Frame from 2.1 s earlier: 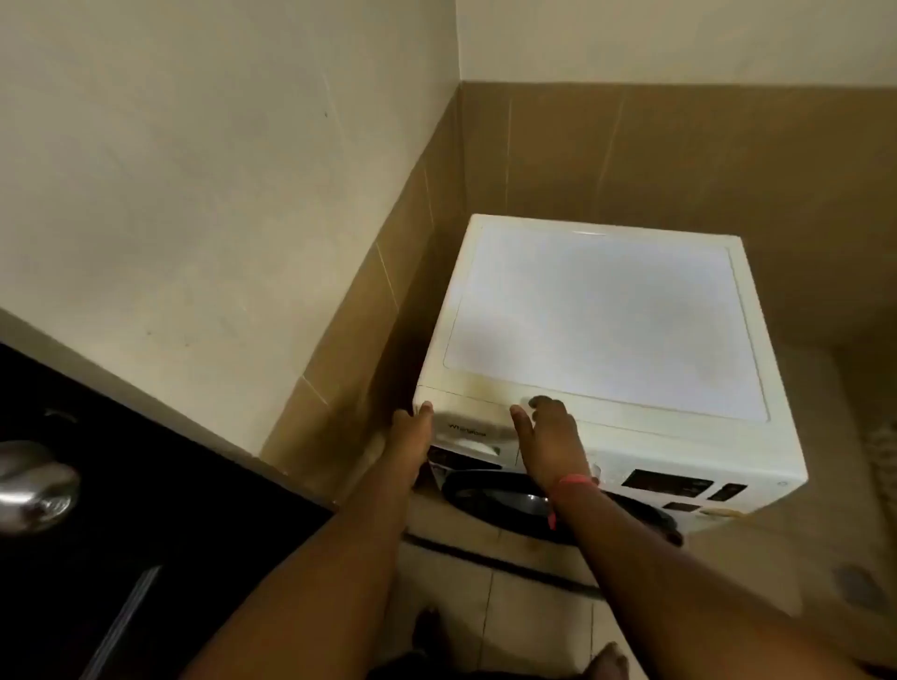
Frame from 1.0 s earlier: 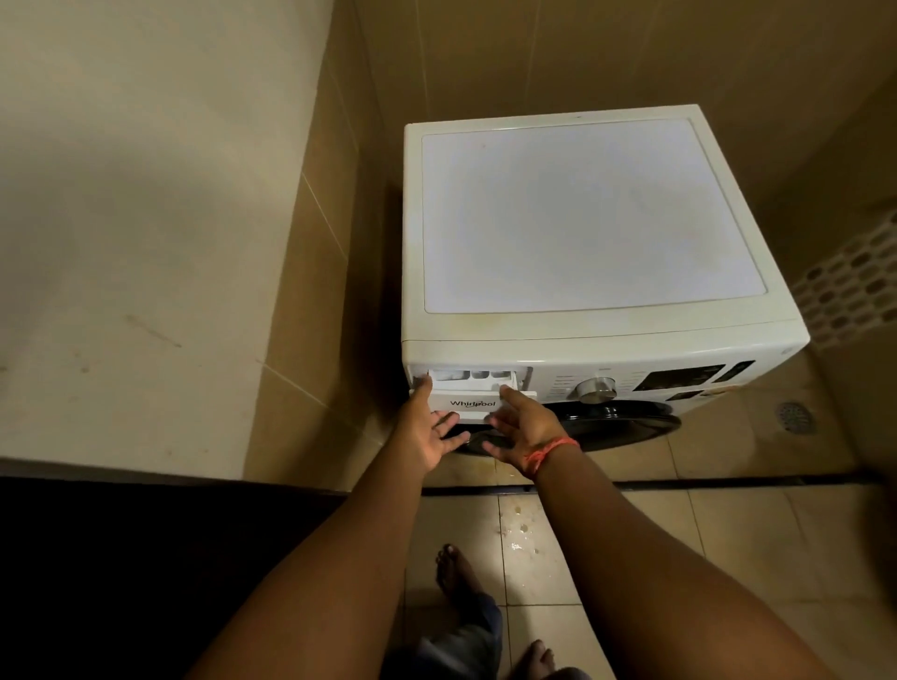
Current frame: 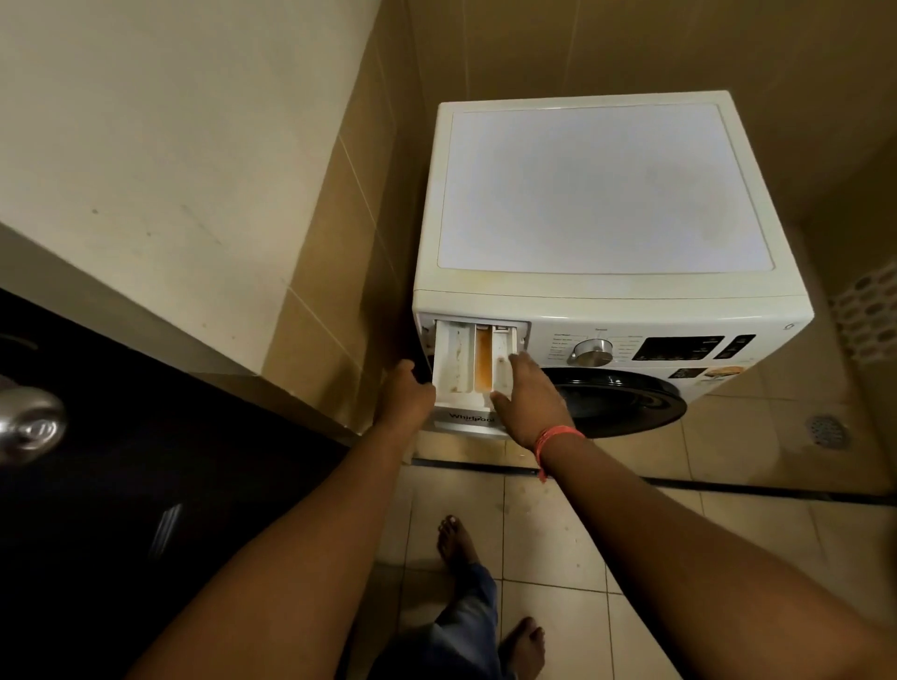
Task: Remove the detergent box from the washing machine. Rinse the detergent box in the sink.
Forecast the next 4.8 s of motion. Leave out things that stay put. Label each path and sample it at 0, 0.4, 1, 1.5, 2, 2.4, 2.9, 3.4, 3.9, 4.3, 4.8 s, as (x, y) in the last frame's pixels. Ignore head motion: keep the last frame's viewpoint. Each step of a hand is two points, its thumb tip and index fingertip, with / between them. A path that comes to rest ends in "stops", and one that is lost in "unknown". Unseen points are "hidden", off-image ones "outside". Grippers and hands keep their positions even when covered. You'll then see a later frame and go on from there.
white detergent drawer: (472, 370) (467, 367) (470, 366) (471, 401) (592, 482) (855, 527) outside outside outside outside outside
left hand: (428, 388)/(410, 361) (443, 363)/(437, 343) (441, 366)/(437, 337) (442, 418)/(439, 385) (542, 491)/(544, 449) (782, 495)/(797, 460) outside outside outside outside outside
right hand: (491, 394)/(508, 356) (461, 363)/(482, 326) (467, 370)/(483, 327) (473, 421)/(489, 364) (646, 507)/(665, 469) outside/(886, 561) outside outside outside outside outside

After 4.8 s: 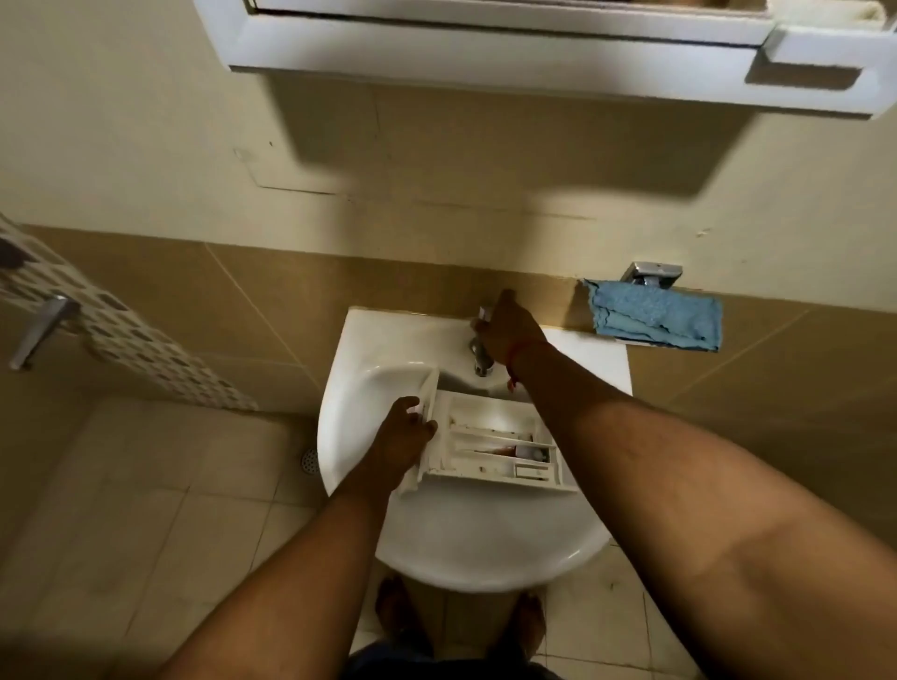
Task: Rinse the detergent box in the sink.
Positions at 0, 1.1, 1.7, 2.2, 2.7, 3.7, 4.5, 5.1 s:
right hand: (477, 323)/(503, 294) (444, 463)/(443, 426) (490, 469)/(507, 433) (495, 430)/(498, 429) (501, 410)/(497, 416) (442, 454)/(447, 419) (428, 458)/(423, 423) (480, 481)/(476, 447)

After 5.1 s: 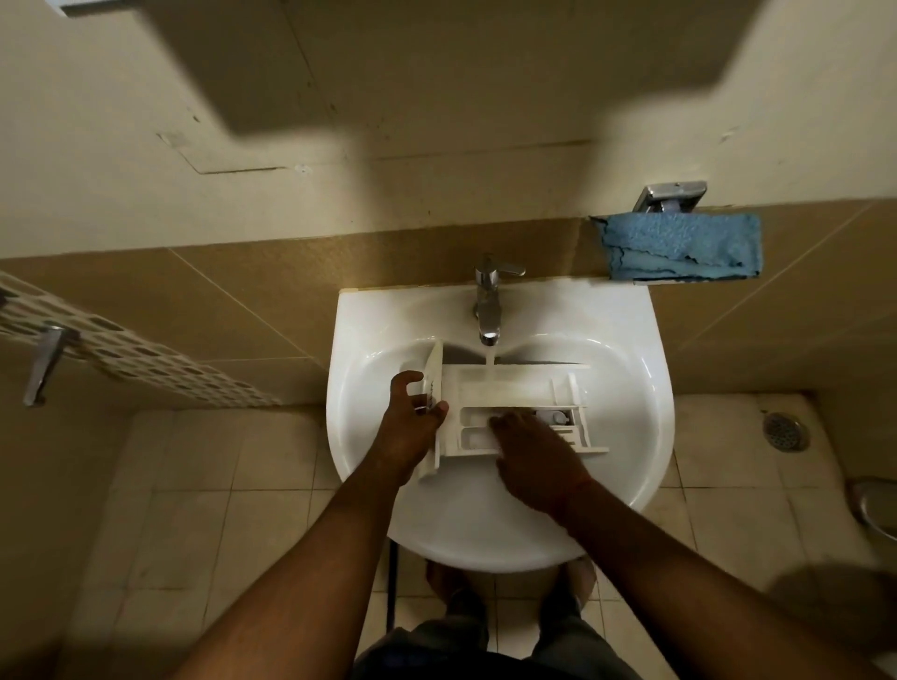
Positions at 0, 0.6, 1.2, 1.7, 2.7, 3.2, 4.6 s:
white detergent drawer: (505, 409) (480, 401) (477, 402) (498, 412) (514, 413) (483, 408) (485, 391)
left hand: (445, 403)/(423, 374) (418, 415)/(394, 386) (395, 417)/(382, 398) (423, 407)/(410, 404) (447, 431)/(437, 445) (450, 399)/(444, 391) (454, 391)/(455, 378)
right hand: (503, 455)/(495, 420) (545, 411)/(542, 403) (546, 411)/(546, 403) (586, 382)/(574, 381) (575, 345)/(573, 338) (521, 340)/(510, 339) (469, 408)/(487, 367)

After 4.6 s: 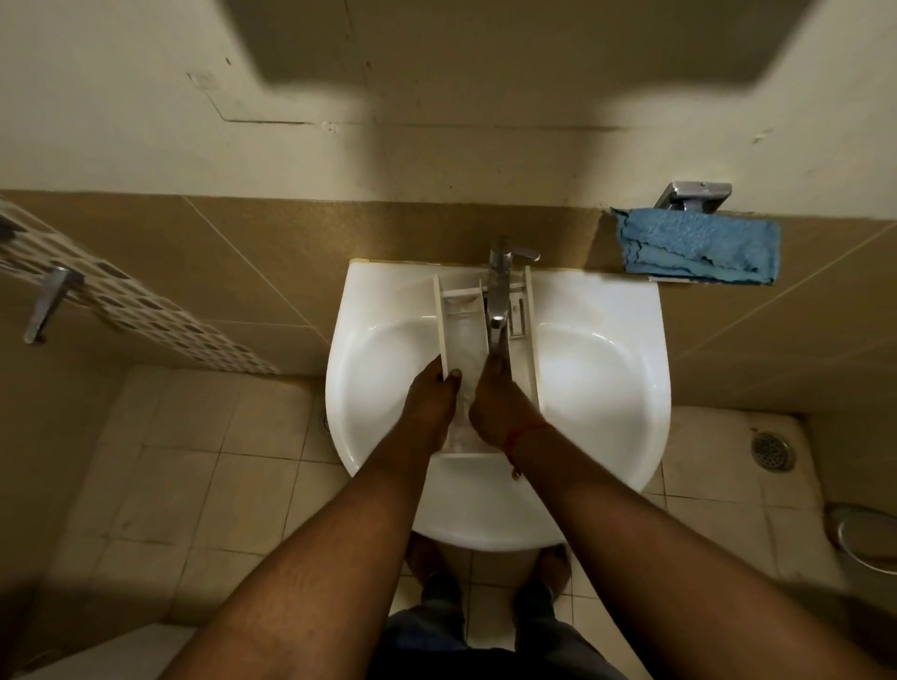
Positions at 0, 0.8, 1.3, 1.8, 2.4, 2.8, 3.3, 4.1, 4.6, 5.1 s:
white detergent drawer: (486, 373) (486, 373) (486, 372) (489, 373) (482, 384) (505, 409) (498, 428) (505, 397) (490, 388) (494, 398)
left hand: (456, 370)/(457, 358) (454, 372)/(456, 359) (452, 369)/(451, 352) (451, 370)/(450, 351) (444, 382)/(441, 362) (458, 402)/(472, 392) (448, 411)/(454, 423) (500, 426)/(494, 428) (453, 398)/(429, 364) (422, 379)/(423, 378)
right hand: (469, 388)/(490, 350) (477, 390)/(487, 356) (489, 441)/(489, 404) (521, 458)/(520, 441) (534, 417)/(528, 400) (554, 437)/(556, 433) (548, 426)/(553, 423) (556, 387)/(576, 336) (516, 357)/(505, 346) (435, 379)/(429, 372)

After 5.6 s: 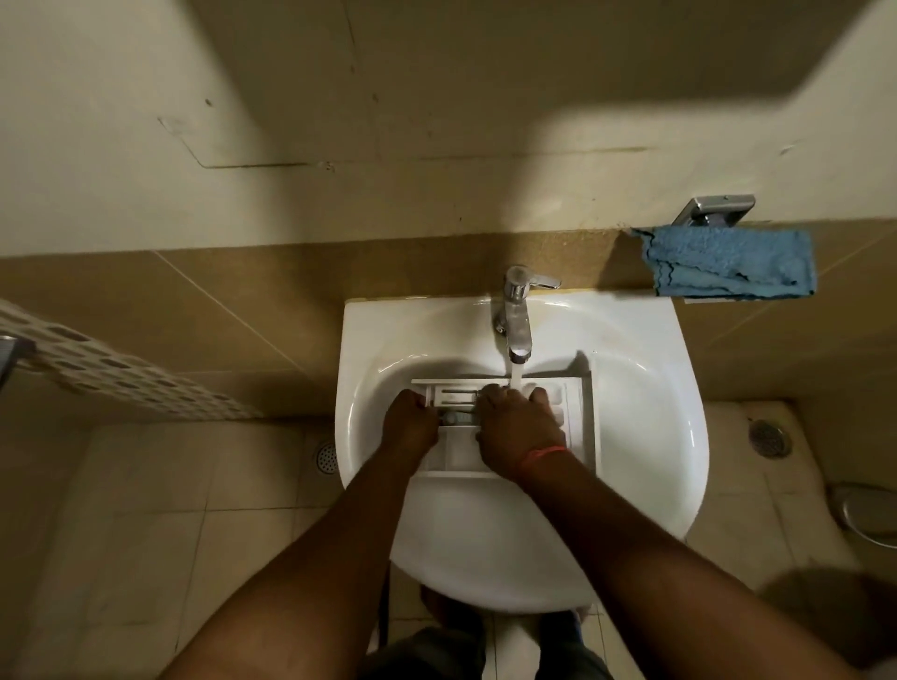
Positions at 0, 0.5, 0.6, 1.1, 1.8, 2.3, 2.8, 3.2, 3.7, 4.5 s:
white detergent drawer: (507, 426) (506, 426) (512, 426) (536, 429) (516, 430) (506, 433) (513, 428) (520, 424) (498, 423) (505, 424)
left hand: (438, 414)/(440, 415) (429, 412)/(432, 408) (435, 414)/(434, 408) (447, 408)/(451, 405) (429, 416)/(433, 411) (423, 421)/(427, 414) (430, 407)/(435, 404) (426, 408)/(435, 404) (410, 410)/(419, 400) (417, 402)/(421, 397)
right hand: (483, 428)/(484, 400) (522, 411)/(519, 397) (506, 410)/(508, 395) (464, 404)/(459, 393) (464, 417)/(456, 373) (500, 426)/(513, 395) (527, 361)/(510, 352) (502, 427)/(476, 394) (492, 376)/(481, 357) (492, 448)/(537, 394)

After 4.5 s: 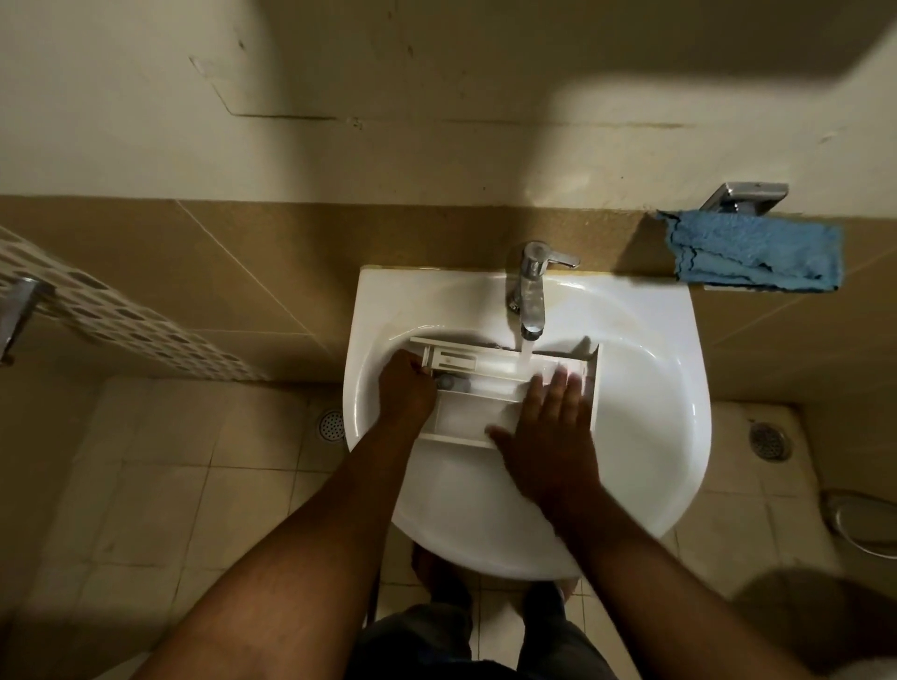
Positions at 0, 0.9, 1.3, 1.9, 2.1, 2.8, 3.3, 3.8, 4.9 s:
white detergent drawer: (510, 400) (514, 399) (519, 399) (525, 395) (518, 396) (531, 408) (532, 402) (528, 397) (498, 424)
left hand: (425, 371)/(429, 367) (428, 375)/(434, 369) (436, 376)/(440, 368) (438, 367)/(445, 359) (437, 365)/(446, 358) (447, 382)/(453, 375) (447, 376)/(450, 370) (444, 372)/(447, 364) (411, 391)/(418, 385)
right hand: (495, 421)/(544, 372) (516, 352)/(499, 342) (507, 418)/(518, 388) (496, 372)/(489, 368) (539, 352)/(527, 345) (487, 441)/(483, 414) (515, 439)/(513, 428) (494, 362)/(489, 345) (570, 410)/(562, 363)

